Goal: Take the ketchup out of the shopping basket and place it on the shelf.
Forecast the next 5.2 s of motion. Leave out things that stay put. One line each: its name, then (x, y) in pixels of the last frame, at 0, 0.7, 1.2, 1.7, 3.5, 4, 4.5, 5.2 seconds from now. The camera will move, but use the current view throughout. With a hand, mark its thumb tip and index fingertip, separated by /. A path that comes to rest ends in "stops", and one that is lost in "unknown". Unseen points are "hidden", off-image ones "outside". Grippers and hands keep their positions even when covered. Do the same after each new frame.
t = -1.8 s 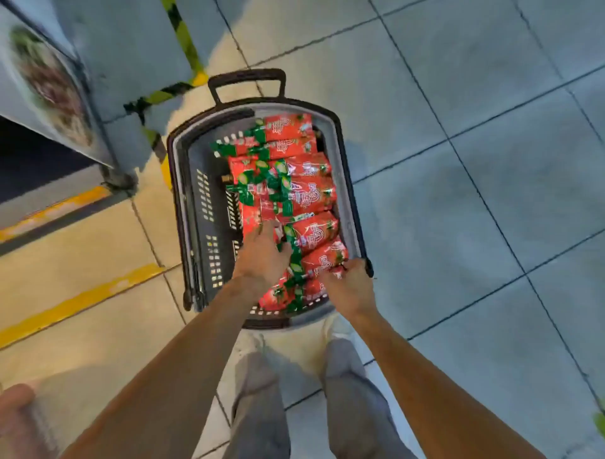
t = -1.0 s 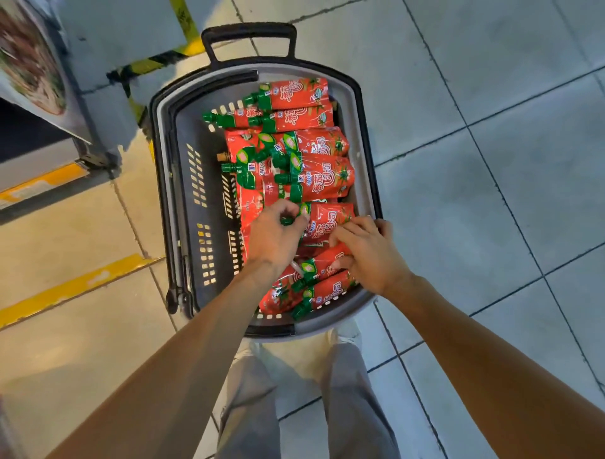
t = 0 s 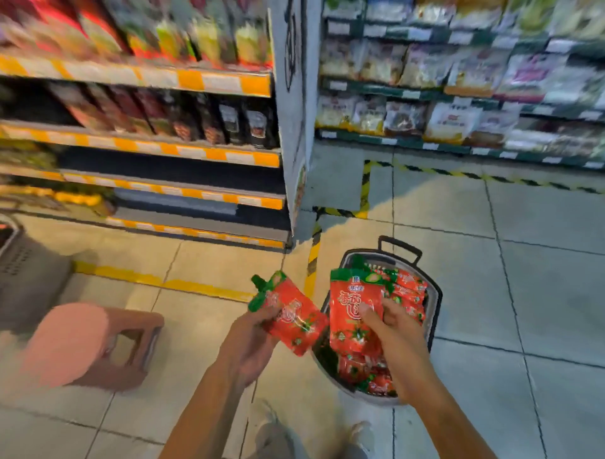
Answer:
red ketchup pouch with green spout: (291, 314) outside outside outside (22, 87) (30, 75) (26, 75) hidden
red ketchup pouch with green spout: (355, 310) (55, 174) outside outside (36, 87) (46, 77) (45, 76) hidden
left hand: (283, 310)/(288, 299) outside/(16, 245) outside outside (37, 103)/(18, 89) (43, 91)/(26, 75) (37, 88)/(25, 80) outside
right hand: (361, 308)/(362, 302) (72, 171)/(88, 169) outside outside (44, 102)/(51, 90) (52, 90)/(60, 79) (52, 90)/(66, 81) outside

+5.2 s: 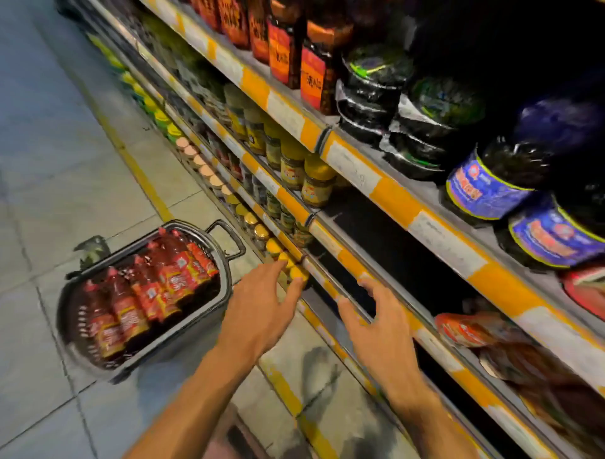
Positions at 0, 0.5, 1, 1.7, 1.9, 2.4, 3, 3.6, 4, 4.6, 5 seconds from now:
left hand: (302, 276)/(289, 259) (366, 457)/(341, 398) outside unknown
right hand: (339, 296)/(354, 279) outside/(481, 447) unknown

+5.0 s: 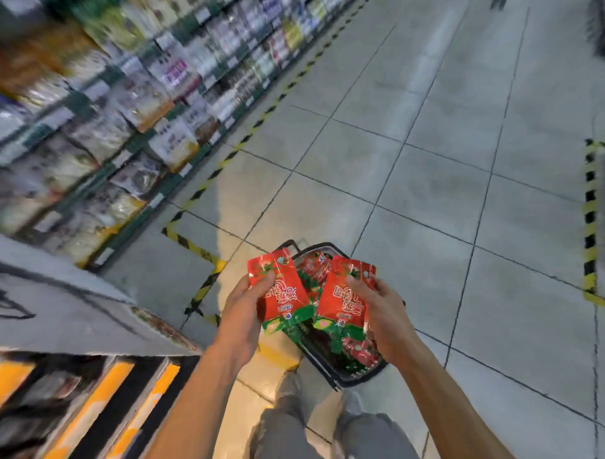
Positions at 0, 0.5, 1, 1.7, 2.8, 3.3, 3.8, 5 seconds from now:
red ketchup pouch with green spout: (280, 289) outside hidden hidden outside outside outside outside
red ketchup pouch with green spout: (345, 296) (224, 437) outside hidden outside outside outside outside
left hand: (277, 275)/(276, 271) outside unknown
right hand: (343, 281)/(346, 276) (208, 424)/(207, 393) outside unknown

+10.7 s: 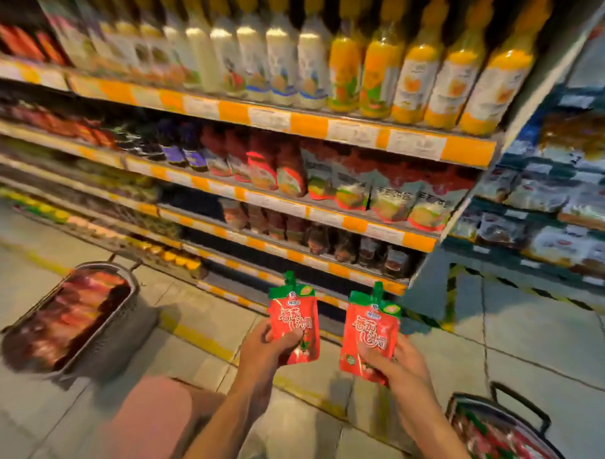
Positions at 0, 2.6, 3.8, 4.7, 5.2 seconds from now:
red ketchup pouch with green spout: (294, 325) (179, 183) hidden hidden hidden
red ketchup pouch with green spout: (370, 336) (201, 185) hidden hidden hidden
left hand: (306, 335)/(293, 321) (181, 190)/(172, 182) (130, 219)/(133, 220) (333, 333)/(335, 335) (483, 422)/(487, 425)
right hand: (358, 349)/(366, 328) (191, 197)/(205, 186) (162, 225)/(170, 221) (377, 405)/(385, 407) outside

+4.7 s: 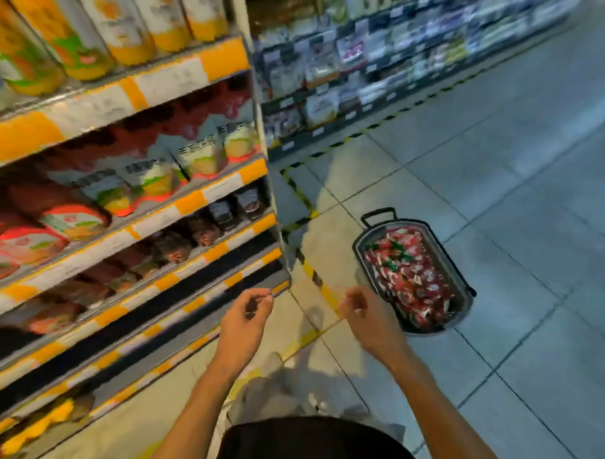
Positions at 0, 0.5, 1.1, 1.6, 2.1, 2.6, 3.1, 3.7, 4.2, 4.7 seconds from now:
red ketchup pouch with green spout: hidden hidden (415, 230) (410, 238) (414, 242) (400, 235) (394, 186) (347, 229) (205, 409) outside
red ketchup pouch with green spout: hidden hidden (422, 237) (418, 246) (423, 248) (431, 248) (446, 199) (407, 204) (265, 318) (103, 450)
left hand: (271, 296)/(273, 296) (386, 242)/(388, 242) (401, 234)/(398, 231) (410, 244)/(402, 232) (414, 251)/(403, 245) (397, 236)/(393, 231) (384, 184)/(381, 186) (347, 230)/(337, 227) (207, 399)/(196, 388) outside
right hand: (340, 302)/(344, 297) (448, 275)/(452, 280) (421, 247)/(430, 251) (409, 248)/(424, 255) (415, 252)/(419, 255) (433, 253)/(437, 252) (456, 204)/(455, 205) (420, 216)/(406, 205) (274, 305)/(266, 299) (80, 439)/(86, 437)

